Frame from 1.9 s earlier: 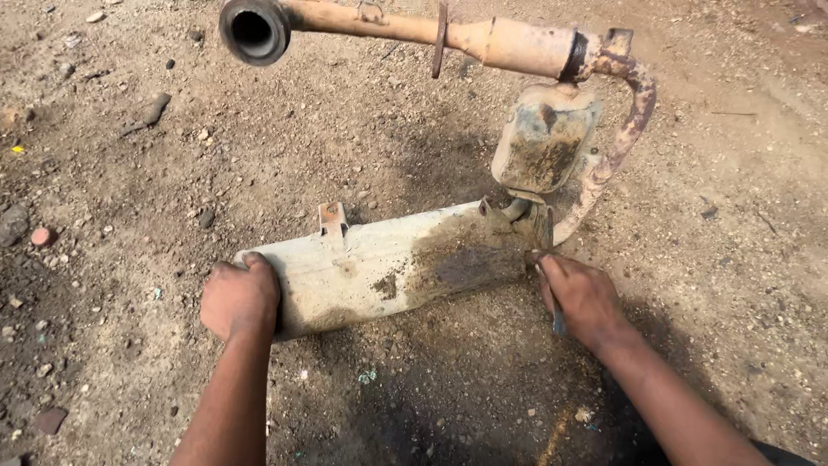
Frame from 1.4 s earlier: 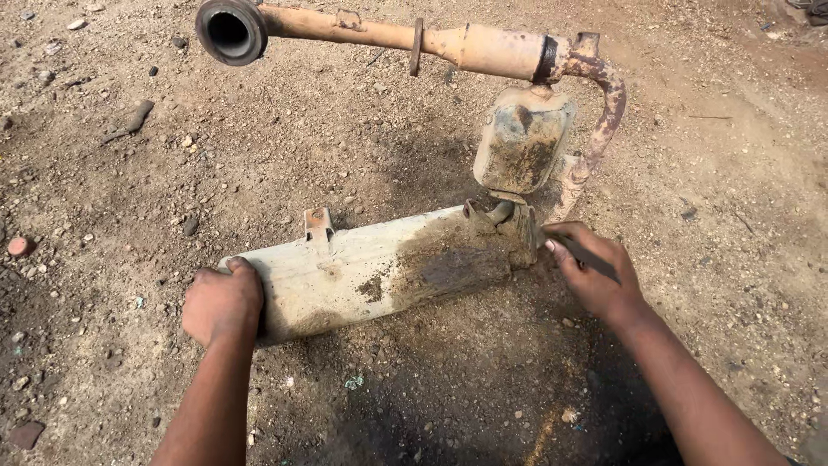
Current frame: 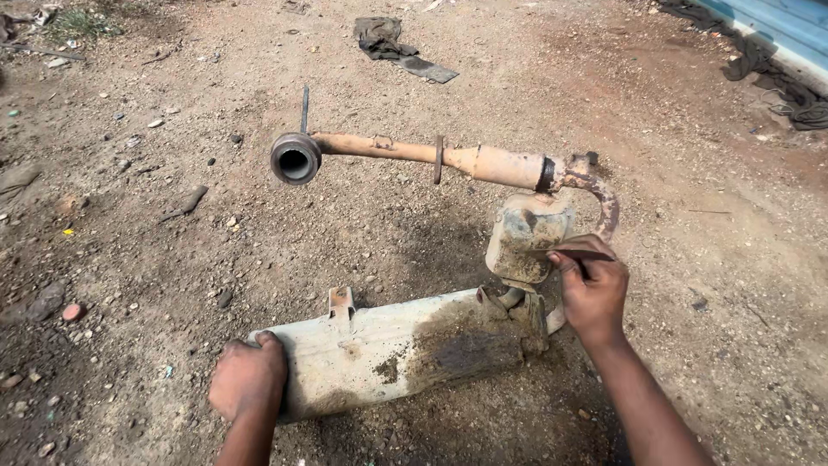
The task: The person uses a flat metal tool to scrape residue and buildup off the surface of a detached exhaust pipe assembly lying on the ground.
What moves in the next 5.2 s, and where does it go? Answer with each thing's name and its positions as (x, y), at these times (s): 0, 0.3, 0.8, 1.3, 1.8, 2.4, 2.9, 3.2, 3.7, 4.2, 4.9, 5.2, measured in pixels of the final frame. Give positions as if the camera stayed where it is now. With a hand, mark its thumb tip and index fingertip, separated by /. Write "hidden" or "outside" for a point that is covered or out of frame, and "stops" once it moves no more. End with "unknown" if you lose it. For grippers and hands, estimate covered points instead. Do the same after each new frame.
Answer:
rusty exhaust pipe and muffler assembly: (424, 342) (424, 340) (424, 340) (427, 338) (422, 340) (411, 338) (412, 334) (412, 332) (413, 339) (409, 335) stops
flat metal scraper blade: (576, 254) (597, 223) (612, 240) (553, 233) (531, 257) (619, 222) (546, 267) (544, 269) (565, 274) (565, 271) (514, 288) (513, 267)
left hand: (262, 334)/(249, 367) (263, 334)/(248, 361) (265, 338)/(250, 370) (264, 333)/(251, 365) (265, 332)/(255, 362) (246, 334)/(230, 364) (249, 328)/(237, 362) (253, 329)/(234, 357) stops
right hand: (556, 250)/(552, 255) (574, 218)/(571, 220) (585, 231)/(584, 233) (530, 230)/(530, 231) (515, 259)/(512, 257) (587, 222)/(581, 230) (546, 257)/(535, 261) (540, 268)/(536, 262) (544, 264)/(537, 264) (548, 261)/(536, 255) (513, 298)/(507, 283) (503, 285)/(499, 294)

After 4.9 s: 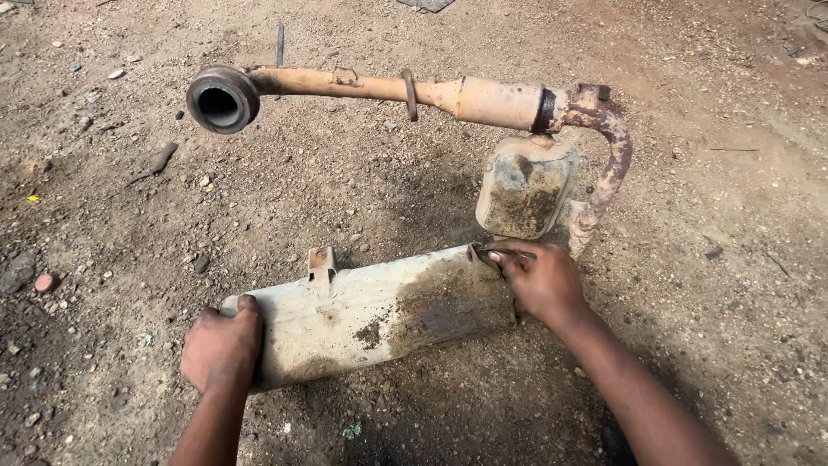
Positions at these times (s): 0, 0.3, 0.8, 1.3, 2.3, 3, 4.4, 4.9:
flat metal scraper blade: (507, 252) (506, 231) (533, 241) (530, 265) (552, 221) (521, 242) (515, 258) (521, 279)
right hand: (506, 264)/(500, 248) (495, 250)/(491, 260) (516, 256)/(509, 261) (518, 271)/(506, 263) (521, 242)/(519, 252) (502, 254)/(508, 238) (507, 266)/(507, 265) (509, 275)/(504, 277)

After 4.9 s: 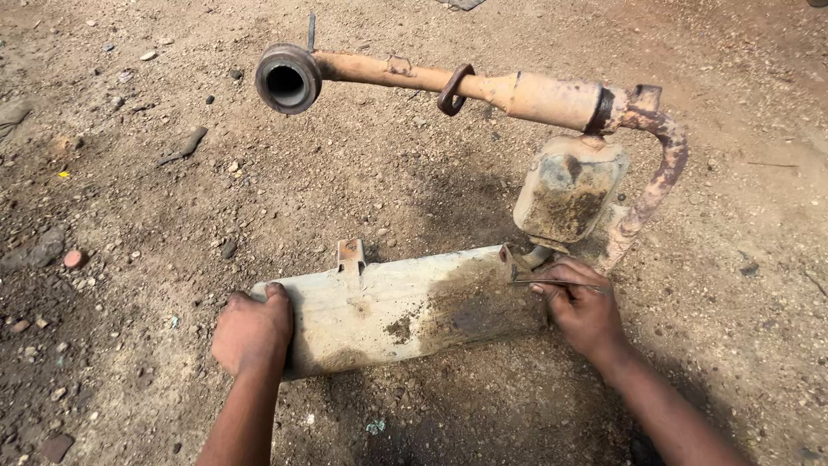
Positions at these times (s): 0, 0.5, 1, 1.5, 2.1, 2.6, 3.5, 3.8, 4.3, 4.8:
flat metal scraper blade: (556, 283) (562, 297) (553, 288) (563, 282) (569, 271) (573, 246) (568, 244) (552, 250) (610, 208) (736, 167)
right hand: (545, 279)/(539, 281) (562, 284)/(548, 286) (562, 275)/(549, 273) (551, 276)/(541, 281) (559, 264)/(554, 271) (548, 255)/(543, 252) (544, 253)/(533, 251) (542, 259)/(534, 257) (600, 212)/(598, 217) (715, 167)/(701, 154)

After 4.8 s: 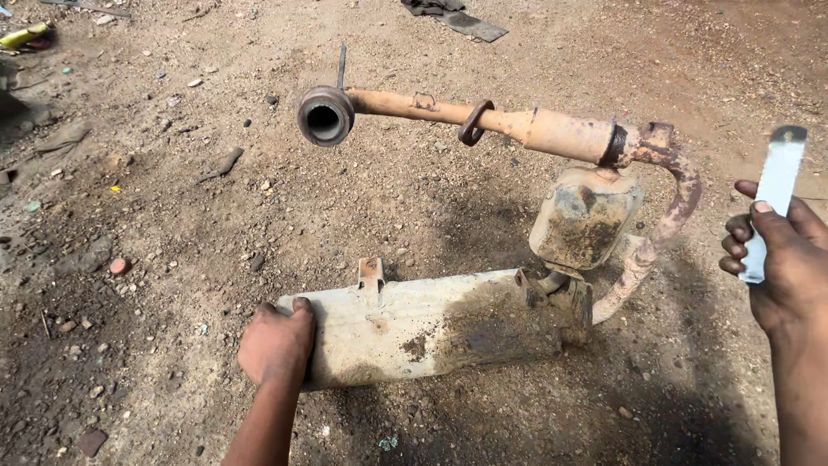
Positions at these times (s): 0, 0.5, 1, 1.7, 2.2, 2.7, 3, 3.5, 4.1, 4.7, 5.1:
rusty exhaust pipe and muffler assembly: (448, 324) (457, 335) (468, 315) (458, 332) (456, 339) (450, 337) (451, 330) (446, 323) stops
flat metal scraper blade: (771, 203) (696, 332) (703, 317) (798, 346) outside (562, 336) (573, 345) (583, 324) (549, 311) (562, 313) (533, 311)
left hand: (302, 304)/(280, 325) (305, 316)/(286, 327) (327, 271)/(300, 286) (340, 320)/(280, 294) (327, 307)/(293, 295) (310, 306)/(291, 303) (313, 297)/(295, 295) (315, 289)/(294, 303) (318, 289)/(292, 296) stops
right hand: (748, 202)/(733, 188) (706, 293)/(687, 339) (713, 313)/(674, 349) (801, 341)/(778, 349) outside (553, 335)/(545, 334) (566, 338)/(562, 341) (575, 314)/(571, 313) (541, 300)/(540, 300) (548, 307)/(546, 310) (523, 304)/(522, 307)

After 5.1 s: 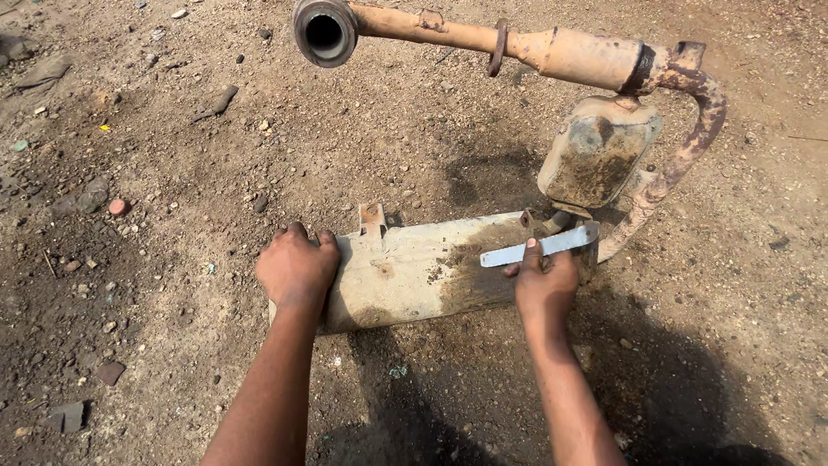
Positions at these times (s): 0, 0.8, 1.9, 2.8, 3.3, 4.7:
flat metal scraper blade: (540, 246) (522, 245) (519, 242) (469, 216) (481, 204) (555, 258)
right hand: (530, 240)/(528, 243) (512, 244)/(508, 250) (511, 237)/(509, 238) (478, 223)/(488, 219) (475, 201)/(469, 212) (543, 258)/(534, 244)

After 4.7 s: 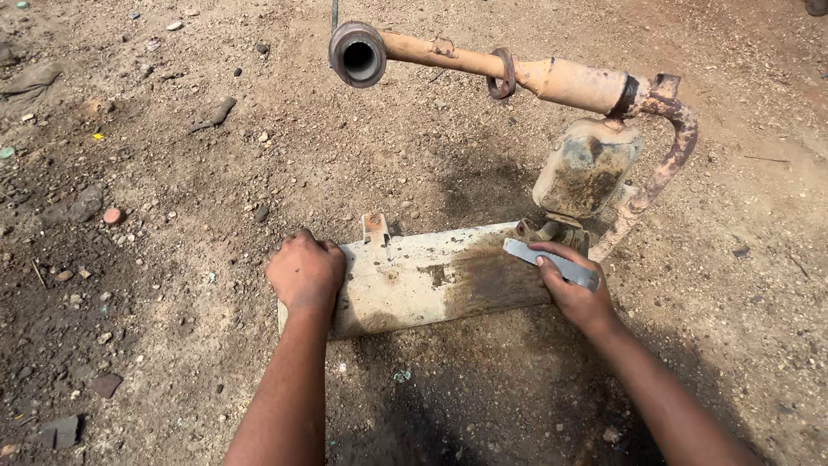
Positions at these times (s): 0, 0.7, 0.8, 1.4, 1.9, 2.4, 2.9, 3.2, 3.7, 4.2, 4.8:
flat metal scraper blade: (550, 263) (516, 313) (513, 307) (626, 247) (644, 241) (617, 246) (622, 245) (584, 252) (659, 206) (599, 225) (604, 205)
right hand: (539, 263)/(529, 251) (510, 307)/(501, 287) (513, 304)/(507, 285) (618, 246)/(616, 243) (631, 240)/(627, 243) (612, 248)/(611, 256) (617, 242)/(609, 249) (587, 255)/(580, 249) (636, 198)/(646, 192) (596, 208)/(592, 206) (584, 190)/(579, 192)

